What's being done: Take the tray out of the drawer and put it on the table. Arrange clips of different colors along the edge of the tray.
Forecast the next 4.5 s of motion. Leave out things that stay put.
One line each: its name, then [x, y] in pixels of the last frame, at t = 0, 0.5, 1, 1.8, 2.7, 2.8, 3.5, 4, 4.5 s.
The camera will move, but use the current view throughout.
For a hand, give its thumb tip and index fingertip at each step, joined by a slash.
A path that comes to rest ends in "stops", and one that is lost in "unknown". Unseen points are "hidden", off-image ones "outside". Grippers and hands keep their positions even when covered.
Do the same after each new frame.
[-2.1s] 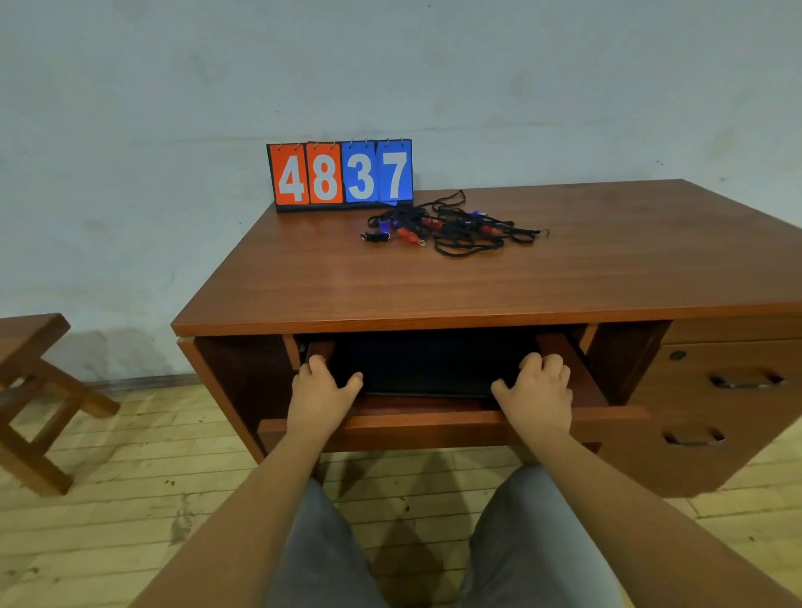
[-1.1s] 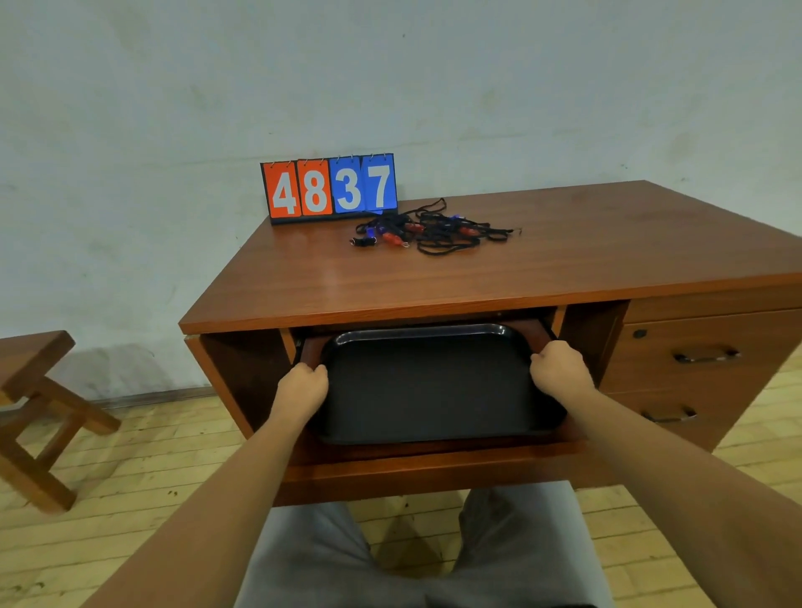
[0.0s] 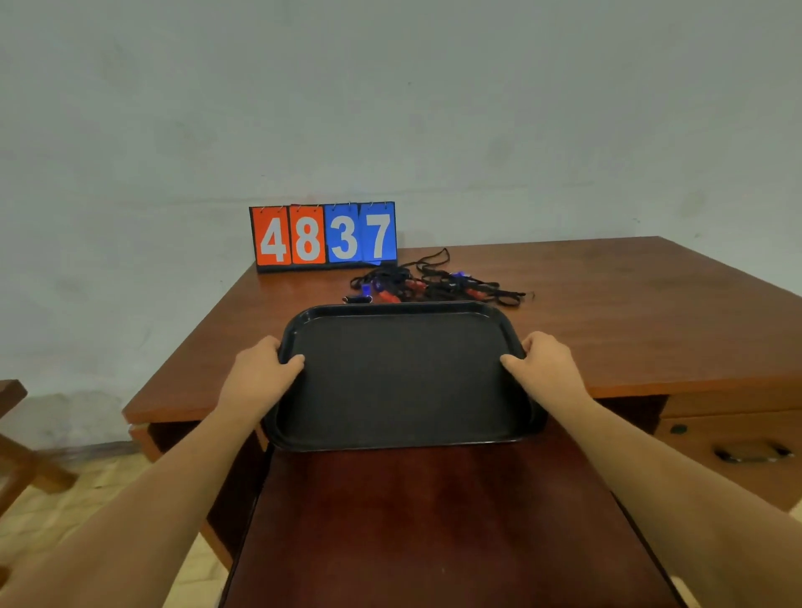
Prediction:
black plastic tray: [403, 375] [395, 364] [392, 354] [383, 349] stops
red whistle: [388, 297] [388, 297] [388, 297] [386, 293] [368, 285] [367, 285] [326, 320] stops
black whistle: [357, 300] [357, 300] [357, 300] [359, 299] [299, 281] [297, 281] [286, 285] [298, 287] [314, 277]
left hand: [301, 352]/[288, 359] [311, 355]/[293, 348] [312, 316]/[299, 306] [354, 302]/[360, 293] [299, 288]/[299, 279] [301, 286]/[297, 281] [286, 285]/[292, 281] [295, 286]/[298, 280] [305, 283]/[317, 275]
right hand: [504, 355]/[519, 359] [478, 347]/[498, 347] [473, 309]/[481, 306] [386, 295]/[393, 293] [368, 288]/[365, 282] [365, 291]/[362, 285] [320, 324]/[331, 325] [318, 321]/[328, 327] [319, 274]/[323, 271]

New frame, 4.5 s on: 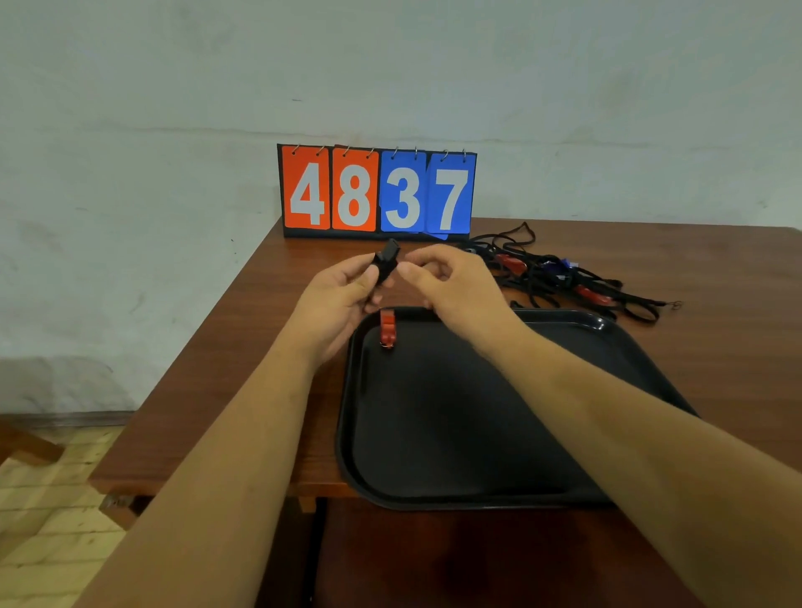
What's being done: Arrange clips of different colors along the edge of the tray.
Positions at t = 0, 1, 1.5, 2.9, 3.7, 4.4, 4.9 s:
black whistle: [385, 262] [422, 332] [411, 328] stops
blue whistle: [441, 279] [441, 279] [441, 279] [429, 276] [393, 259] [435, 265] [465, 269]
blue whistle: [452, 268] [452, 268] [452, 268] [452, 268] [473, 261] [480, 241] [474, 249]
left hand: [375, 272]/[392, 261] [364, 304]/[368, 309] [365, 304]/[368, 311] [436, 288]/[440, 267] [402, 257]/[412, 235] [499, 254]/[495, 247] [495, 264]/[496, 259]
right hand: [403, 263]/[404, 256] [410, 317]/[428, 334] [406, 324]/[418, 340] [475, 265]/[482, 284] [477, 258]/[478, 255] [577, 252]/[583, 241] [567, 262]/[575, 262]

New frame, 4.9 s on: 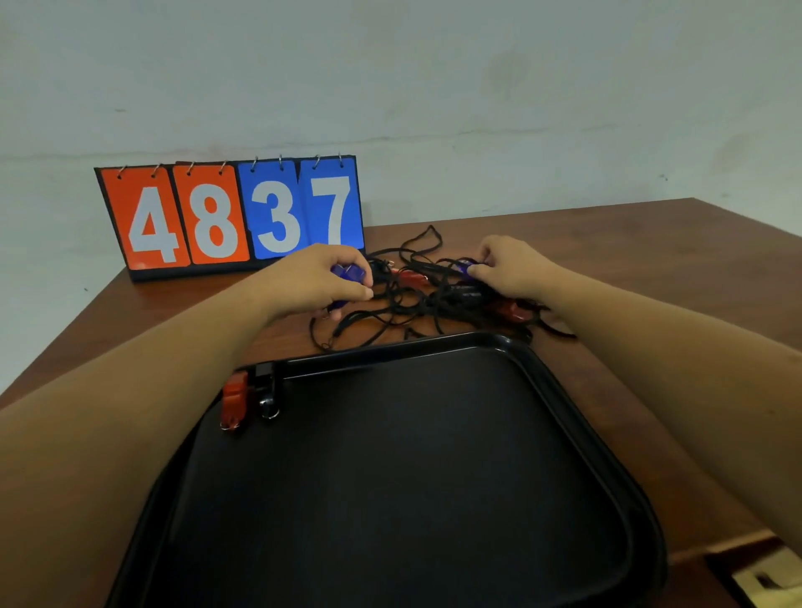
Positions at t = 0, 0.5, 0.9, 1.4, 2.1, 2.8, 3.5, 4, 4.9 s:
red whistle: [511, 310] [511, 310] [511, 310] [511, 310] [512, 304] [487, 354] [474, 362] [332, 366] [330, 391]
blue whistle: [338, 301] hidden hidden hidden [349, 272] [288, 306] [210, 346] [92, 418] hidden
blue whistle: [351, 273] [421, 245] [402, 253] [418, 248] hidden hidden hidden hidden hidden
blue whistle: [466, 268] [470, 250] [489, 252] [457, 252] [394, 238] [350, 261] [272, 284] [133, 343] [169, 360]
left hand: [373, 290]/[374, 284] [460, 244]/[450, 248] [425, 268]/[412, 262] [467, 258]/[456, 257] [391, 226]/[386, 261] [343, 245]/[345, 286] [263, 270]/[277, 306] [128, 343]/[156, 366] [161, 357]/[183, 389]
right hand: [468, 270]/[478, 268] [458, 269]/[454, 252] [500, 244]/[493, 241] [465, 244]/[465, 245] [515, 311]/[528, 312] [497, 350]/[502, 352] [470, 375]/[466, 359] [317, 382]/[318, 357] [299, 374]/[322, 384]

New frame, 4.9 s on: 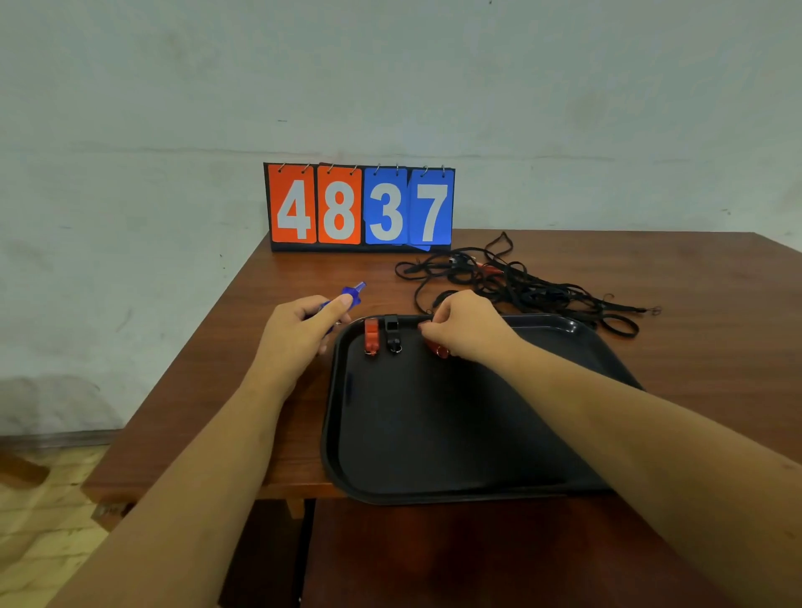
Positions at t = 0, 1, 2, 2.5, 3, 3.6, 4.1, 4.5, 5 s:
red whistle: [435, 342] [420, 336] stops
blue whistle: hidden hidden [330, 308] [334, 299] [339, 299] [357, 296] [372, 308] [466, 267] [472, 324]
blue whistle: [351, 296] [361, 296] [456, 324] [456, 337] [445, 325] [447, 335] stops
left hand: [345, 293]/[350, 318] [357, 296]/[358, 321] [363, 302]/[361, 310] [350, 308]/[351, 293] [352, 304]/[349, 289] [360, 302]/[357, 286] [375, 319]/[369, 304] [334, 287]/[351, 291] [336, 297]/[351, 295]
right hand: [420, 323]/[432, 335] [411, 309]/[424, 325] [446, 305]/[451, 297] [441, 318]/[456, 315] [437, 329]/[452, 338] [415, 293]/[429, 302] [371, 299]/[374, 301] [464, 251]/[462, 255] [464, 323]/[475, 324]

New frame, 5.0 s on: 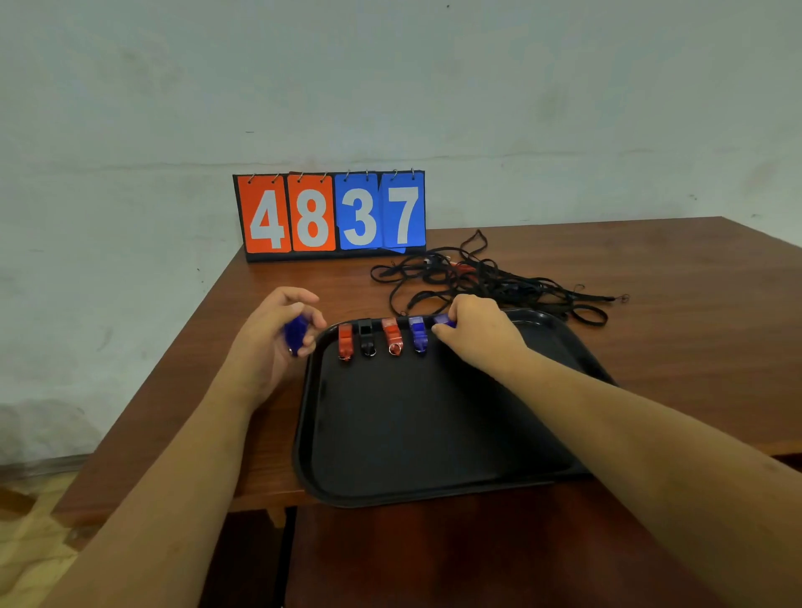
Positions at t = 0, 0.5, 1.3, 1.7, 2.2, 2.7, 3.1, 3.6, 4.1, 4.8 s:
blue whistle: [296, 332] [298, 327] [303, 321] [310, 323] [335, 322] [474, 306] [465, 329] stops
left hand: [305, 305]/[319, 302] [301, 305]/[310, 293] [300, 296]/[309, 296] [297, 299]/[307, 295] [295, 286]/[316, 288] [298, 318]/[296, 323] [315, 332]/[316, 338] [319, 332]/[318, 338] [375, 259]/[376, 263] [432, 255]/[419, 259]
right hand: [436, 322]/[448, 323] [442, 329]/[452, 336] [399, 301]/[409, 302] [324, 307]/[323, 321] [337, 316]/[336, 326] [473, 300]/[478, 309] [464, 326]/[471, 336] [462, 321]/[471, 338] [490, 265]/[491, 274] [467, 252]/[476, 265]

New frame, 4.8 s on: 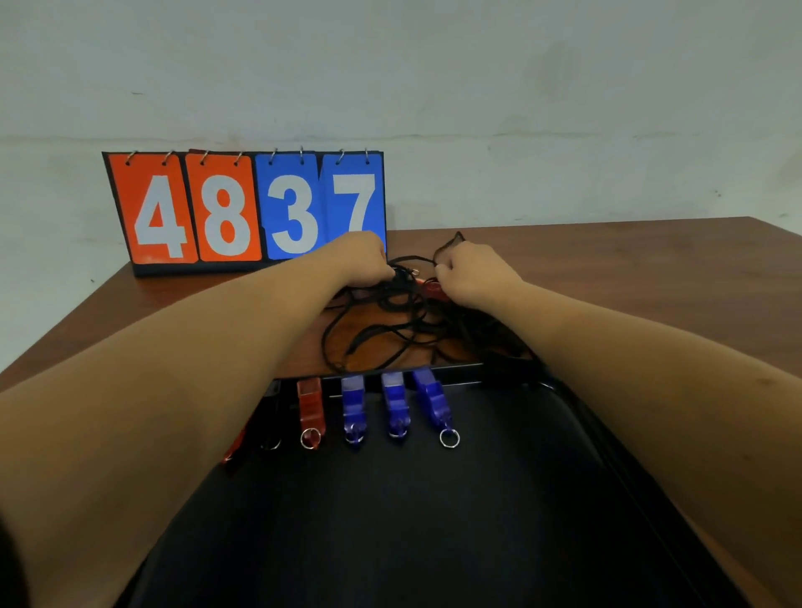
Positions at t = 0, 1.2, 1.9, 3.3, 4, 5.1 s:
red whistle: [432, 288] [521, 183] [583, 270] [447, 275] [432, 260] [176, 381]
black whistle: [396, 276] [351, 184] [374, 231] [417, 277] [405, 276] [114, 432]
black whistle: hidden [515, 326] [515, 326] [525, 324] [570, 283] [477, 425]
left hand: [392, 269]/[375, 273] [328, 149]/[358, 157] [374, 184]/[368, 197] [460, 254]/[451, 269] [450, 216]/[432, 252] [179, 336]/[197, 358]
right hand: [440, 265]/[452, 286] [514, 187]/[512, 191] [581, 292]/[581, 281] [515, 329]/[513, 317] [552, 260]/[541, 267] [472, 402]/[475, 418]

